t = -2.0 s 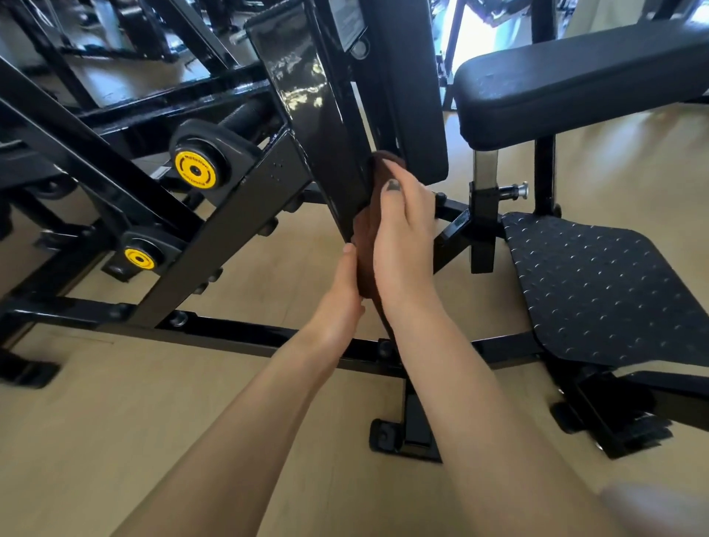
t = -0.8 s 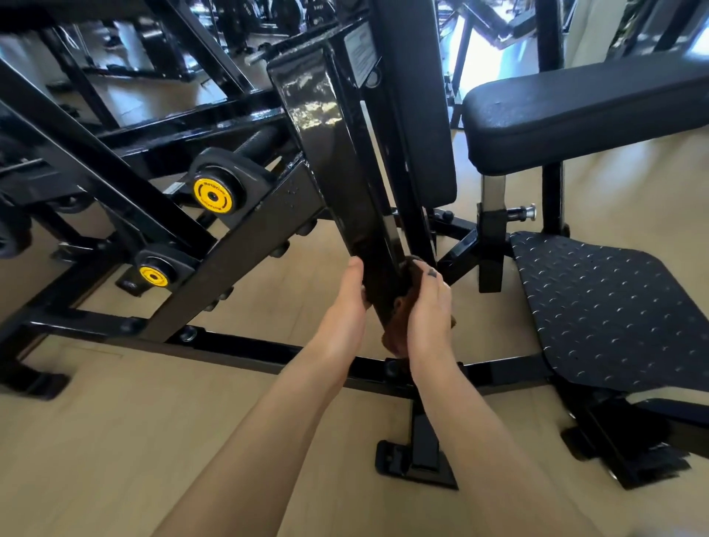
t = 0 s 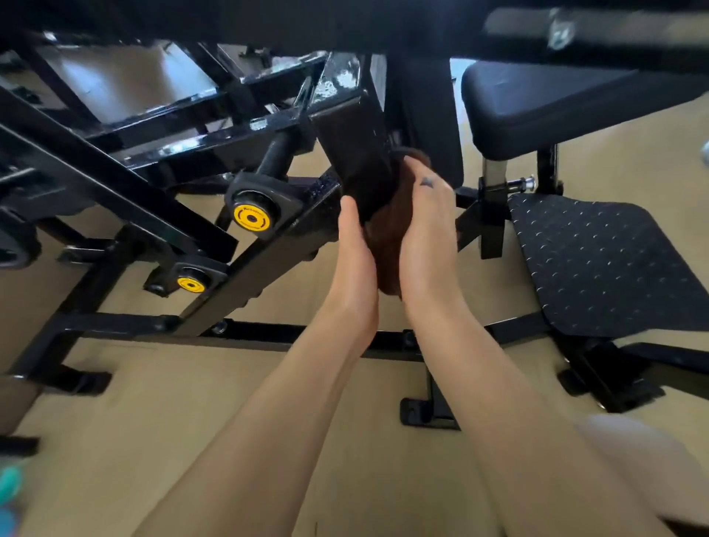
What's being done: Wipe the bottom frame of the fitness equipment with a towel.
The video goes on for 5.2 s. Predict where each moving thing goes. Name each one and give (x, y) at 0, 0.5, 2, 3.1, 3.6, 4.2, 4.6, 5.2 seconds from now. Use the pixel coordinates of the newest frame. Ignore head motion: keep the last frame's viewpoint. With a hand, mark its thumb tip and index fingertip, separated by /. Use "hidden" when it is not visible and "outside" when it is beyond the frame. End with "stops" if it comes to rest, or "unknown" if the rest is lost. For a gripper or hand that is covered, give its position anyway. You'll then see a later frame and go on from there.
brown towel: (389, 221) (393, 242) (409, 292) (411, 294) (430, 340) (379, 332) (341, 330) (345, 347)
left hand: (353, 198)/(398, 202) (352, 203)/(397, 207) (343, 221)/(364, 211) (345, 353)/(338, 310) (338, 345)/(336, 322) (334, 341)/(334, 324) (335, 342)/(332, 323) (332, 344)/(341, 302)
right hand: (419, 180)/(399, 157) (418, 209)/(409, 190) (427, 247)/(418, 228) (426, 281)/(429, 262) (434, 341)/(456, 329) (381, 341)/(389, 318) (339, 344)/(341, 321) (342, 347)/(348, 315)

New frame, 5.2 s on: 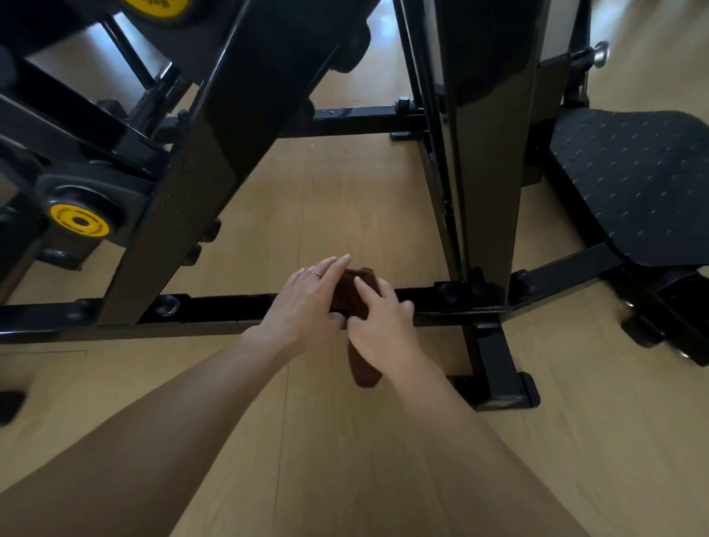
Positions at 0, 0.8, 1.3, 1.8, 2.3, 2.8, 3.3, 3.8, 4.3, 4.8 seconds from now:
brown towel: (357, 316) (384, 313) (299, 324) (326, 321) (234, 327) (370, 317) (277, 323) (391, 317) (235, 325) (251, 325)
left hand: (338, 314)/(345, 253) (412, 317)/(390, 277) (306, 301)/(302, 287) (340, 302)/(331, 286) (236, 301)/(228, 290) (376, 302)/(369, 281) (279, 304)/(273, 289) (395, 310)/(397, 280) (241, 314)/(234, 291) (253, 314)/(255, 286)
right hand: (353, 316)/(356, 271) (419, 263)/(407, 267) (408, 282)/(408, 275) (354, 292)/(355, 276) (354, 295)/(355, 278) (420, 294)/(420, 280) (390, 290)/(394, 276) (420, 293)/(409, 285) (412, 300)/(398, 299) (368, 295)/(368, 287)

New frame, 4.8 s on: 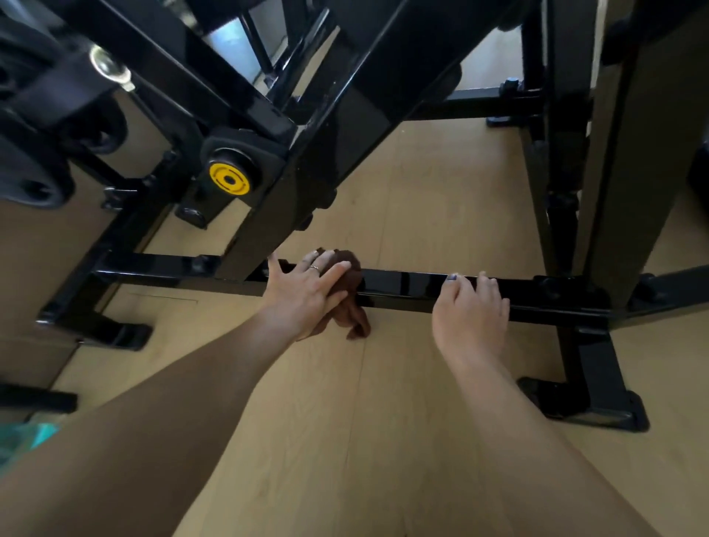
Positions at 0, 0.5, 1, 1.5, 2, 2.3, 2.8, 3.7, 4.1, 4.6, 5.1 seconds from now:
brown towel: (340, 296) (341, 296) (342, 296) (434, 303) (397, 299) (361, 312) (453, 59) outside outside outside outside
left hand: (343, 285)/(346, 259) (342, 283)/(344, 262) (344, 284)/(344, 261) (442, 296)/(441, 270) (398, 288)/(401, 262) (378, 284)/(377, 269) outside outside outside outside outside
right hand: (460, 280)/(458, 274) (461, 287)/(462, 276) (461, 288)/(461, 274) (542, 285)/(535, 275) (500, 294)/(512, 277) (489, 259)/(504, 229) outside outside outside outside outside

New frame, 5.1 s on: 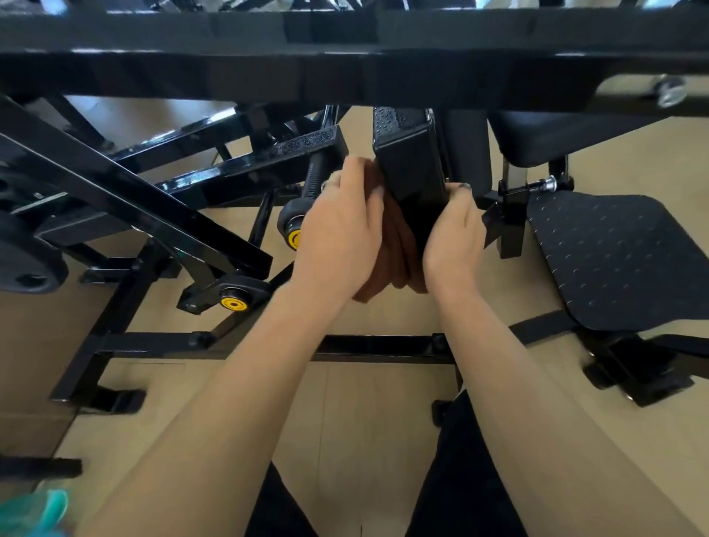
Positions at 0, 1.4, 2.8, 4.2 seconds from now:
brown towel: (389, 241) (351, 276) (302, 252) (283, 306)
left hand: (373, 185)/(367, 169) (334, 298)/(343, 260) (269, 232)/(269, 224) (271, 286)/(272, 268)
right hand: (465, 195)/(433, 189) (469, 192)/(436, 190) (468, 188)/(442, 185) (288, 210)/(300, 199)

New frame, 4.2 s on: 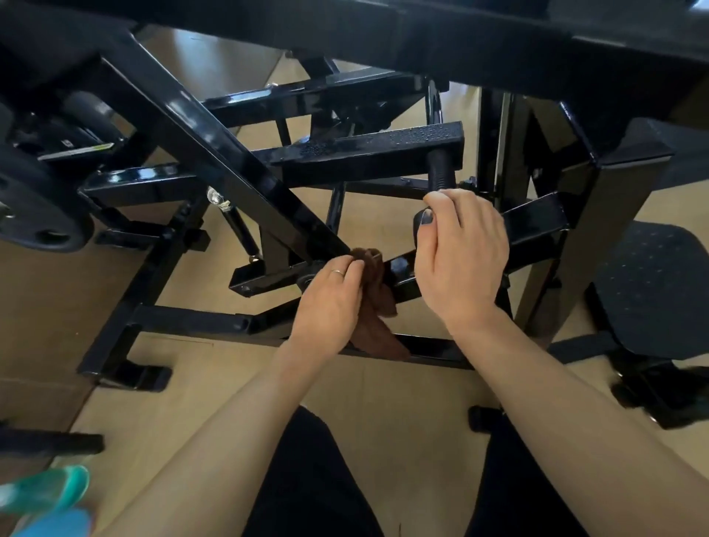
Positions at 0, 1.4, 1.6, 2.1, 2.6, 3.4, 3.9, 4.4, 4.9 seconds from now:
brown towel: (370, 304) (362, 296) (319, 289) (307, 328) (300, 318) (308, 326) (305, 330) (283, 325) (262, 329)
left hand: (360, 283)/(359, 263) (342, 330)/(353, 275) (288, 283)/(293, 259) (295, 303)/(299, 292) (290, 292)/(295, 276) (297, 305)/(303, 283) (297, 306)/(300, 286) (274, 307)/(287, 289) (261, 312)/(270, 300)
right hand: (434, 212)/(433, 199) (435, 211)/(436, 200) (434, 208)/(435, 196) (435, 213)/(438, 196) (305, 275)/(338, 271) (298, 277)/(333, 281) (301, 277)/(335, 287) (302, 272)/(332, 282) (300, 276)/(329, 270)

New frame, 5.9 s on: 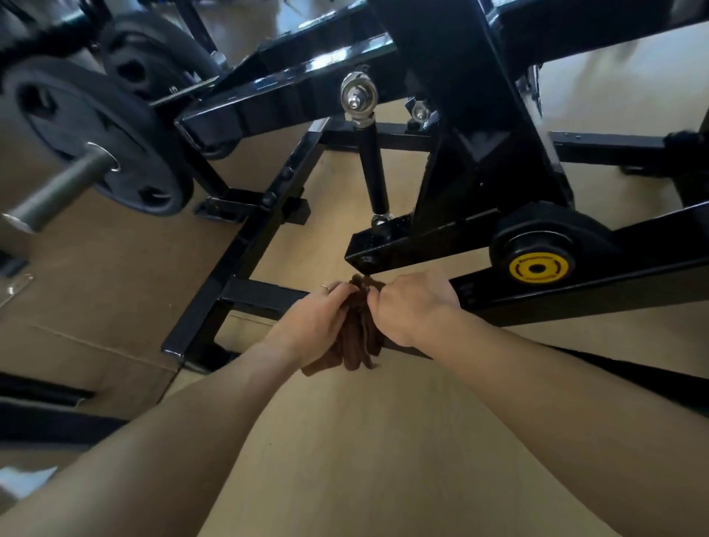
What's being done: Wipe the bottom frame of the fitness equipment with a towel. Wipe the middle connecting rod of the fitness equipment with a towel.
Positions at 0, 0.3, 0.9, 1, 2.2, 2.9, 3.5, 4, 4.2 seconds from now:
brown towel: (350, 328) (297, 309) (311, 321) (287, 317) (223, 315) (209, 333) (215, 322) (232, 298) (250, 283)
left hand: (351, 304)/(359, 286) (295, 300)/(300, 288) (313, 301)/(321, 288) (287, 292)/(293, 283) (220, 311)/(226, 286) (191, 311)/(197, 294) (191, 295)/(192, 289) (218, 260)/(216, 259) (234, 234)/(232, 235)
right hand: (385, 301)/(378, 293) (397, 303)/(365, 278) (367, 306)/(362, 299) (344, 311)/(341, 303) (343, 331)/(319, 274) (345, 329)/(323, 279) (336, 330)/(331, 297) (320, 327)/(324, 299) (318, 324)/(322, 300)

